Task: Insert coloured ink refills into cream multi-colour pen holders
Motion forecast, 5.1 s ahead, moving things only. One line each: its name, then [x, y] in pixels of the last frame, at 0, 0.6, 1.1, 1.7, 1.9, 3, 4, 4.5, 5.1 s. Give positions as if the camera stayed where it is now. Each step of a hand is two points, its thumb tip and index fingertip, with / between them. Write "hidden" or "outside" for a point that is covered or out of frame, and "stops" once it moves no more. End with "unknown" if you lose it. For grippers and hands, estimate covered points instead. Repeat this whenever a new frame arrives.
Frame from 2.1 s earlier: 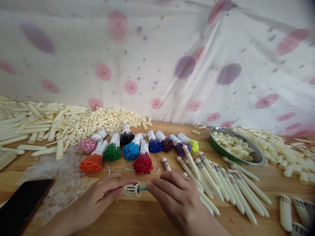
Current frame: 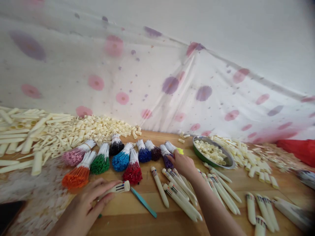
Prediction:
cream multi-colour pen holder: [113, 189] [113, 189] [116, 197] [120, 206] [120, 207] [121, 210] [117, 200] stops
teal tweezers: [144, 203] [144, 203] [144, 203] [144, 203] [144, 203] [144, 203] [144, 193] [148, 186] [146, 190]
purple ink refill: hidden hidden [151, 190] [147, 208] [146, 208] [141, 212] [131, 192] [129, 188] [130, 191]
left hand: [111, 195]/[120, 183] [113, 193]/[122, 182] [112, 196]/[120, 189] [117, 204]/[124, 201] [116, 206]/[124, 202] [117, 209]/[125, 207] [119, 194]/[123, 195] [117, 192]/[122, 190] [117, 193]/[123, 190]
right hand: [170, 156]/[174, 157] [166, 159]/[165, 157] [165, 199]/[179, 208] [156, 212]/[170, 216] [156, 214]/[170, 217] [143, 203]/[148, 215] [145, 195]/[144, 193] [150, 188]/[148, 190] [149, 191]/[147, 196]

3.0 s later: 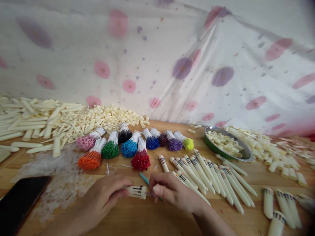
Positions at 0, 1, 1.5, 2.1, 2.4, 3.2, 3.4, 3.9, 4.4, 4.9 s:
cream multi-colour pen holder: [130, 191] [125, 182] [125, 179] [126, 180] [127, 182] [126, 182] [126, 181] [127, 183] [128, 185] [127, 181]
teal tweezers: [147, 181] [151, 177] [156, 172] [154, 176] [153, 179] [157, 184] [154, 182] [152, 185] [152, 185] [157, 183]
purple ink refill: [148, 194] [139, 176] [137, 173] [138, 175] hidden hidden hidden hidden hidden hidden
left hand: [126, 190]/[134, 189] [127, 177]/[131, 178] [125, 175]/[130, 174] [125, 176]/[131, 174] [126, 180]/[132, 180] [126, 181]/[131, 177] [125, 180]/[132, 175] [128, 183]/[133, 179] [128, 186]/[133, 182] [127, 182]/[132, 178]
right hand: [150, 186]/[155, 197] [153, 179]/[151, 178] [158, 174]/[155, 176] [156, 176]/[155, 181] [155, 178]/[155, 187] [157, 185]/[154, 182] [156, 181]/[152, 180] [154, 186]/[151, 188] [154, 185]/[152, 189] [159, 182]/[156, 184]

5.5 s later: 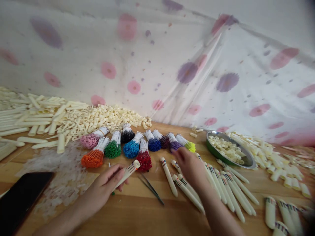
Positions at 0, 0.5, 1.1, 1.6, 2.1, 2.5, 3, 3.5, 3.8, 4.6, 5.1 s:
cream multi-colour pen holder: [126, 175] [128, 176] [129, 177] [130, 177] [131, 178] [130, 179] [127, 179] [129, 184] [130, 187] [135, 196] [136, 194]
yellow ink refill: hidden hidden hidden hidden hidden hidden [172, 166] [161, 184] [161, 188] [158, 197] [153, 193]
left hand: [126, 170]/[130, 174] [128, 172]/[133, 172] [130, 174]/[133, 172] [131, 175]/[135, 173] [132, 177]/[136, 174] [131, 175]/[136, 174] [128, 181]/[133, 172] [127, 188]/[135, 179] [128, 189]/[135, 181] [133, 197]/[143, 191] [135, 196]/[142, 186]
right hand: [174, 153]/[176, 158] [186, 144]/[187, 141] [184, 144]/[185, 142] [188, 147]/[189, 143] [183, 150]/[183, 147] [185, 149]/[182, 148] [184, 169]/[190, 183] [174, 185]/[183, 189] [175, 189]/[184, 191] [163, 193]/[174, 203] [159, 182]/[159, 200]

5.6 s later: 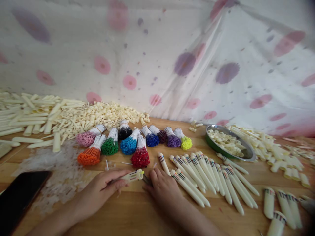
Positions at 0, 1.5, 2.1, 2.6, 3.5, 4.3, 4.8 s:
cream multi-colour pen holder: [127, 178] [129, 185] [129, 188] [128, 197] [129, 200] stops
teal tweezers: [148, 182] [156, 181] [154, 187] [154, 200] [155, 206] stops
left hand: [126, 180]/[132, 171] [129, 188]/[135, 179] [129, 191]/[134, 185] [130, 202]/[134, 194] [129, 207]/[135, 197] [129, 206]/[137, 198] [130, 205]/[137, 197]
right hand: [148, 186]/[150, 180] [160, 180]/[154, 183] [165, 193]/[154, 185] [166, 205]/[155, 197] [171, 207]/[159, 198] [169, 207]/[158, 198] [167, 203]/[158, 198]

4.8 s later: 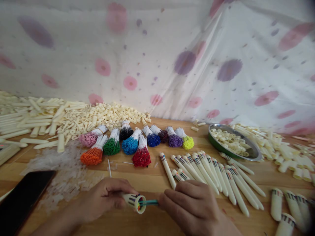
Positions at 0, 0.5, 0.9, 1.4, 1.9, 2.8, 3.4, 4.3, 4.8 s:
cream multi-colour pen holder: [130, 199] [131, 195] [132, 193] [122, 185] [127, 188] [127, 188] [127, 181] [62, 172] [55, 178]
teal tweezers: [156, 203] [156, 199] [157, 195] [151, 193] [147, 192] stops
left hand: [131, 204]/[138, 196] [130, 200]/[135, 189] [131, 197]/[134, 186] [126, 187]/[124, 182] [131, 193]/[128, 188] [132, 192]/[127, 188] [128, 181]/[127, 181] [70, 168]/[70, 164] [67, 173]/[64, 169]
right hand: [166, 202]/[158, 197] [173, 206]/[159, 199] [173, 204]/[161, 196] [150, 180]/[151, 182] [159, 204]/[143, 200] [159, 209]/[141, 197] [155, 196]/[137, 182] [118, 173]/[116, 176] [118, 165]/[118, 168]

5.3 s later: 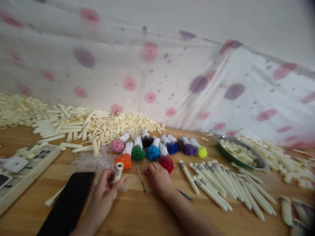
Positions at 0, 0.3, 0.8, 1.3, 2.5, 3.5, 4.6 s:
cream multi-colour pen holder: [117, 178] [114, 177] [131, 206] [135, 201] stops
small cream pen plunger: hidden hidden hidden hidden [138, 172] [143, 181] [144, 175]
left hand: [124, 176]/[118, 175] [122, 173]/[116, 172] [127, 213]/[136, 208] [110, 145]/[109, 143] [142, 175]/[141, 168] [142, 182]/[140, 183] [147, 175]/[146, 181]
right hand: [147, 169]/[148, 173] [148, 170]/[148, 173] [150, 171]/[148, 175] [149, 172]/[149, 178] [154, 164]/[153, 169] [148, 172]/[149, 184] [151, 164]/[154, 178]

